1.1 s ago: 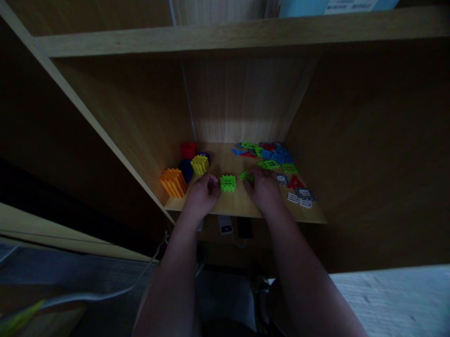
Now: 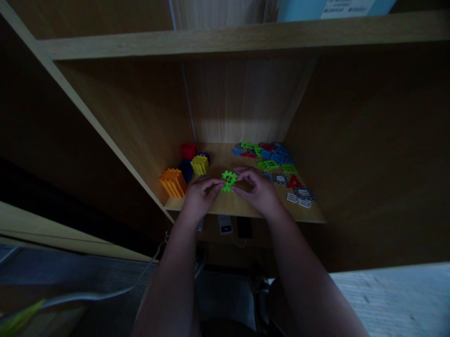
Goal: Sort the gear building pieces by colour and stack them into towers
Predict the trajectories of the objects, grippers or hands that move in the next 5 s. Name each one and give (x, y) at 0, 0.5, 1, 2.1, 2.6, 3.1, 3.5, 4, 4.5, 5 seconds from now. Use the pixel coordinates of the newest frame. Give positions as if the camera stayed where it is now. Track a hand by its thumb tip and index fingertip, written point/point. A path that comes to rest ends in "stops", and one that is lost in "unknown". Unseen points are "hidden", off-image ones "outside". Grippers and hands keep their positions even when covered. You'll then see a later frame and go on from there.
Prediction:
left hand: (222, 185)/(226, 183) (221, 184)/(225, 180) (222, 186)/(225, 182) (221, 189)/(219, 177) stops
right hand: (233, 187)/(238, 182) (233, 184)/(231, 176) (233, 186)/(231, 179) (233, 186)/(234, 176) (232, 186)/(233, 177) (232, 187)/(233, 177) (232, 187)/(232, 176) (251, 175)/(260, 167) (258, 178)/(259, 173) (249, 179)/(251, 171)

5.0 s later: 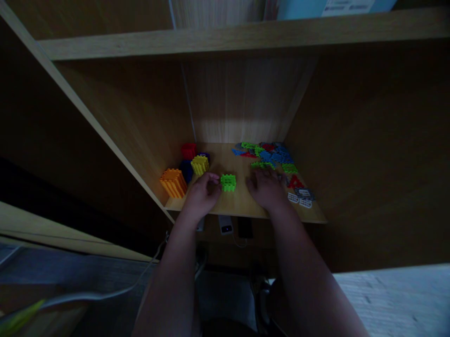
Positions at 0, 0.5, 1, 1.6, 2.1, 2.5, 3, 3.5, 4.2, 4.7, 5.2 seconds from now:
green gear piece: (265, 166) (251, 167) (246, 170) (245, 172) (245, 172) (247, 173) (247, 173) (258, 169) (228, 184) (227, 186) (223, 187)
green gear piece: (257, 166) (245, 169) (243, 173) stops
left hand: (218, 187)/(219, 181) (219, 186)/(220, 182) (218, 187)/(220, 182) (219, 186)/(220, 182) (219, 186)/(219, 183) (218, 186)/(219, 182) (219, 186)/(219, 182) (219, 186)/(219, 182) (221, 189)/(225, 178) (224, 187)/(227, 186) (222, 186)/(226, 186)
right hand: (249, 179)/(252, 171) (245, 181)/(245, 173) (244, 181)/(251, 172) (245, 181)/(250, 175) (250, 178)/(253, 175) (258, 173)/(259, 172) (255, 176)/(255, 174) (267, 167)/(261, 164) (235, 178)/(231, 178) (235, 173)/(232, 174) (229, 191)/(228, 182)

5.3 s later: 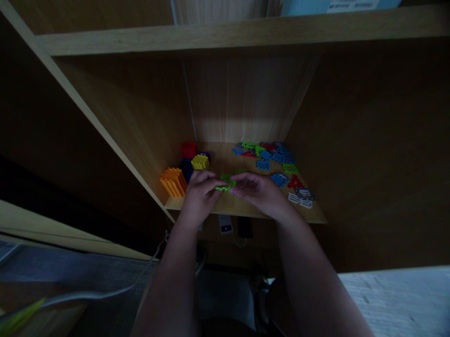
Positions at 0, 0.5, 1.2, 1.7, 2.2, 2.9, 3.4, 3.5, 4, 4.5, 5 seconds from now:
green gear piece: (225, 186) (234, 173) (229, 178) (228, 178) (228, 177) (228, 177) (228, 177) (228, 177) hidden hidden hidden
green gear piece: (242, 176) (242, 176) (242, 176) (242, 176) (241, 175) (247, 174) (244, 168) (242, 167) (230, 176) (224, 186) (228, 186)
left hand: (222, 186)/(227, 186) (226, 189)/(221, 172) (220, 187)/(220, 178) (219, 187)/(221, 180) (218, 186)/(220, 179) (216, 186)/(220, 179) (216, 185)/(219, 177) (218, 184)/(219, 172) (223, 184)/(227, 180) (219, 187)/(224, 181) (221, 186)/(225, 184)
right hand: (229, 192)/(229, 182) (237, 181)/(239, 173) (233, 184)/(233, 175) (233, 185)/(233, 176) (243, 178)/(242, 174) (247, 180)/(250, 176) (245, 175)/(250, 170) (243, 175)/(248, 171) (234, 184)/(239, 180) (235, 183)/(235, 178) (237, 175)/(235, 175)

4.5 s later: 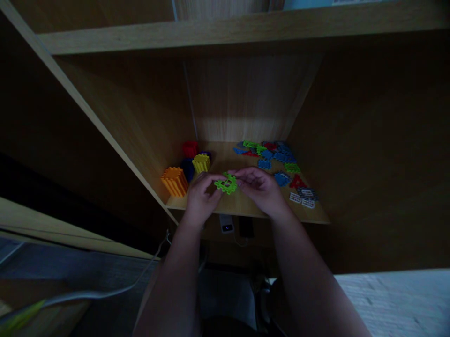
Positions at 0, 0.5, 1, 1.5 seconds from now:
green gear piece: (226, 185) (229, 185) (225, 182) (233, 173)
left hand: (221, 186)/(225, 181) (222, 186)/(227, 183) (220, 183)/(223, 181) (230, 191)/(221, 174)
right hand: (236, 183)/(237, 177) (238, 175)/(236, 174) (227, 185)/(229, 177) (237, 179)/(239, 171)

